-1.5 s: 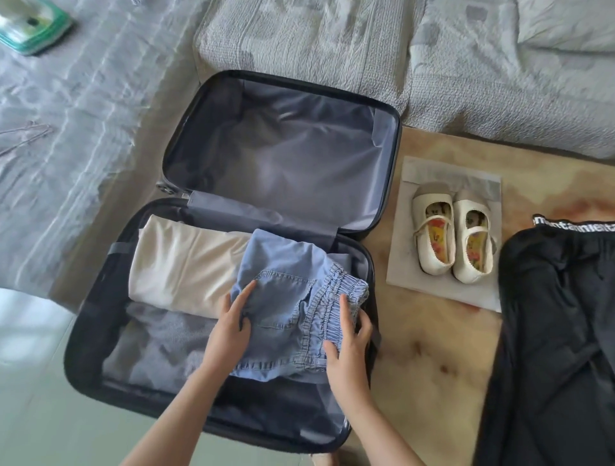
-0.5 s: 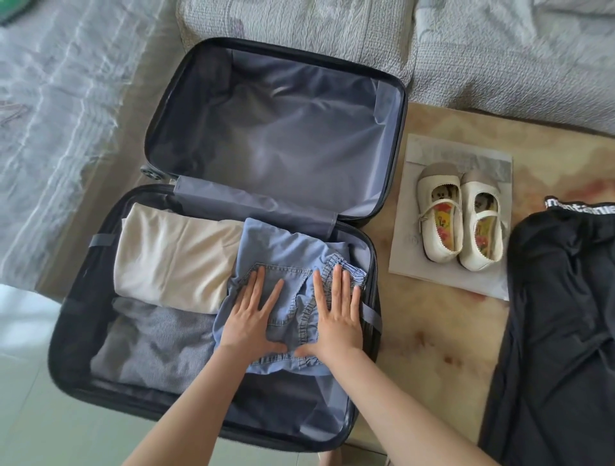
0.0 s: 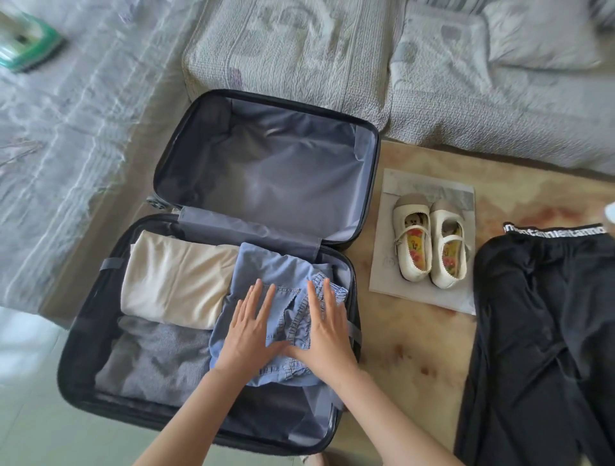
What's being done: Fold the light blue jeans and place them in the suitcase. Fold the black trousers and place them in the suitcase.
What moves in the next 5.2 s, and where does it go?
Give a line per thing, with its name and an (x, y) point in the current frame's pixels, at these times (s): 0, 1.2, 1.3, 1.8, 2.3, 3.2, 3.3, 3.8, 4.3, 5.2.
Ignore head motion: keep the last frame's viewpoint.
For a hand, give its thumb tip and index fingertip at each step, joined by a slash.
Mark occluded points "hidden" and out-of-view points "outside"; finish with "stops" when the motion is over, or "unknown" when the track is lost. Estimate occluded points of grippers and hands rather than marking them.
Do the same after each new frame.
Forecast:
black trousers with lettered waistband: (553, 341) (553, 341) (553, 341) (553, 341) (539, 371) (525, 402) (531, 402) (517, 405) (505, 396) (471, 348)
left hand: (293, 344)/(271, 286) (474, 342)/(466, 296) (481, 338)/(473, 296) (473, 329)/(460, 311) (477, 338)/(471, 329) (475, 336)/(471, 332) (479, 334)/(478, 333) (472, 343)/(465, 333) (470, 341)/(474, 334) (399, 318)/(398, 303)
right hand: (275, 342)/(314, 278) (511, 346)/(536, 332) (503, 348)/(528, 333) (474, 376)/(472, 378) (531, 385)/(540, 372) (547, 350)/(564, 337) (524, 355)/(534, 337) (559, 342)/(572, 326) (553, 298)/(546, 298) (490, 195)/(481, 191)

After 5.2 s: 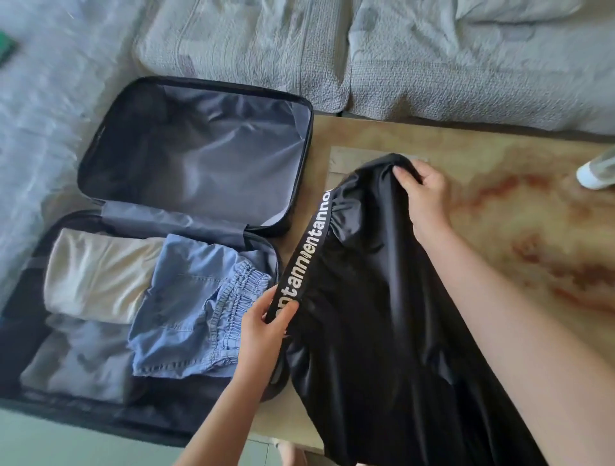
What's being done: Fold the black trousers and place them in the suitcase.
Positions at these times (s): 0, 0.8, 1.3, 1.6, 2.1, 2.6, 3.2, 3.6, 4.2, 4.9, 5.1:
black trousers with lettered waistband: (394, 331) (324, 313) (341, 325) (341, 325) (341, 325) (353, 301) (345, 299) (345, 299) (363, 309) (365, 311) (374, 312)
left hand: (295, 304)/(296, 289) (204, 314)/(184, 304) (293, 300)/(292, 273) (351, 319)/(358, 297) (388, 307)/(402, 289) (426, 277)/(438, 254) (437, 333)/(447, 327) (396, 391)/(400, 386) (430, 371)/(435, 375) (414, 358)/(432, 331) (396, 418)/(414, 382)
right hand: (393, 164)/(393, 161) (279, 200)/(286, 167) (372, 269)/(383, 245) (414, 343)/(429, 334) (461, 372)/(470, 373) (567, 302)/(575, 303) (498, 350)/(500, 343) outside/(424, 452) outside (534, 381)/(556, 365) (588, 424)/(595, 440)

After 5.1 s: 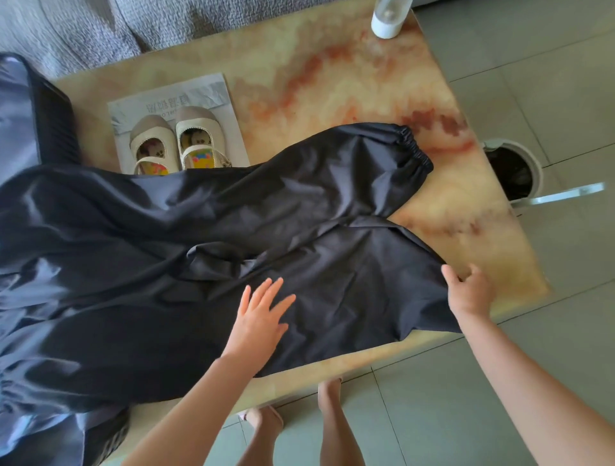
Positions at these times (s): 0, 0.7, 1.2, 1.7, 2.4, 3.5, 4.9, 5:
black trousers with lettered waistband: (211, 264) (227, 264) (224, 265) (222, 261) (237, 254) (235, 258) (155, 289) (148, 288)
left hand: (277, 351)/(285, 309) (309, 337)/(309, 299) (299, 349)/(296, 304) (276, 249)/(265, 217) (247, 193)/(244, 168) (109, 308)/(108, 281) outside outside
right hand: (440, 263)/(455, 273) (495, 246)/(494, 240) (392, 278)/(411, 240) (356, 184)/(362, 158) (345, 145)/(346, 124) (216, 347)/(210, 307) (59, 382)/(40, 361) (64, 376)/(47, 358)

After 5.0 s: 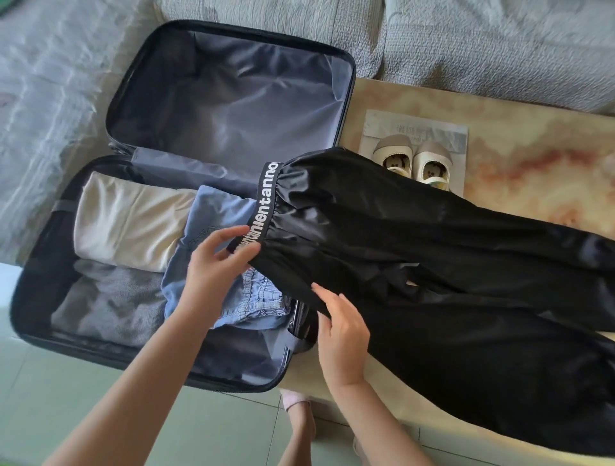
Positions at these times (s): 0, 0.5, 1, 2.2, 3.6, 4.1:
black trousers with lettered waistband: (415, 279) (430, 243) (409, 237) (389, 255) (394, 270) (394, 256)
left hand: (259, 249)/(252, 228) (259, 202)/(258, 203) (267, 163)/(258, 169) (208, 242)/(208, 241) (375, 241)/(373, 238) (369, 194)/(367, 191)
right hand: (327, 306)/(316, 285) (340, 216)/(339, 214) (334, 142)/(342, 156) (296, 189)/(301, 185) (477, 298)/(470, 292) (475, 213)/(476, 217)

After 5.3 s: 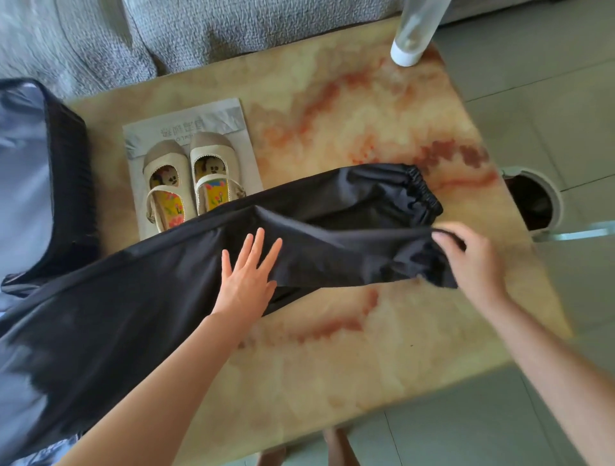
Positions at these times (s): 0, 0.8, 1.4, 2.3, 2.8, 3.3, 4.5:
black trousers with lettered waistband: (197, 279) (217, 275) (219, 270) (221, 272) (197, 283) (186, 285) (278, 303)
left hand: (277, 275)/(276, 232) (268, 262)/(256, 223) (279, 243)/(267, 208) (298, 229)/(292, 221) (295, 236)/(255, 223) (258, 229)/(257, 213) (396, 278)/(396, 265)
right hand: (437, 234)/(433, 230) (432, 174)/(439, 169) (415, 196)/(425, 198) (376, 199)/(403, 180) (280, 297)/(291, 252) (316, 294)/(311, 283) (467, 294)/(470, 284)

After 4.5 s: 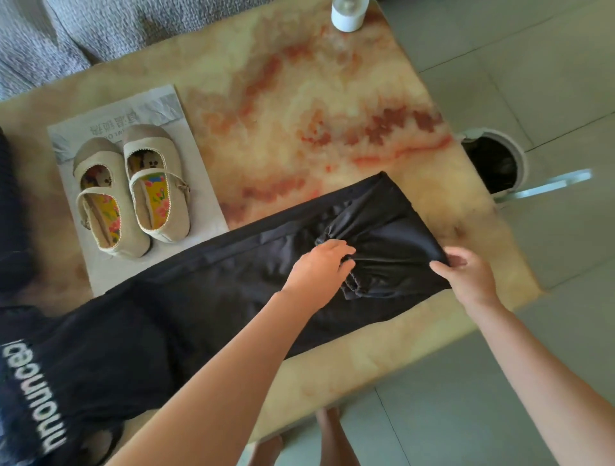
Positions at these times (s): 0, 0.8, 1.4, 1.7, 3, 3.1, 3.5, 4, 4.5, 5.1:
black trousers with lettered waistband: (231, 298) (244, 287) (242, 301) (240, 298) (192, 332) (192, 332) (203, 321) (205, 320) (203, 318) (255, 300)
left hand: (352, 256)/(354, 243) (353, 179)/(352, 182) (360, 289)/(372, 263) (353, 291)/(364, 261) (231, 270)/(220, 236) (242, 245)/(230, 211) (214, 226)/(210, 224) (209, 246)/(204, 235) (207, 241)/(207, 219) (294, 310)/(293, 273)
right hand: (432, 264)/(435, 253) (446, 282)/(451, 278) (389, 286)/(395, 265) (419, 250)/(438, 241) (333, 312)/(353, 293) (338, 311)/(357, 300) (336, 328)/(348, 328) (241, 385)/(242, 351) (271, 334)/(284, 308) (373, 278)/(381, 282)

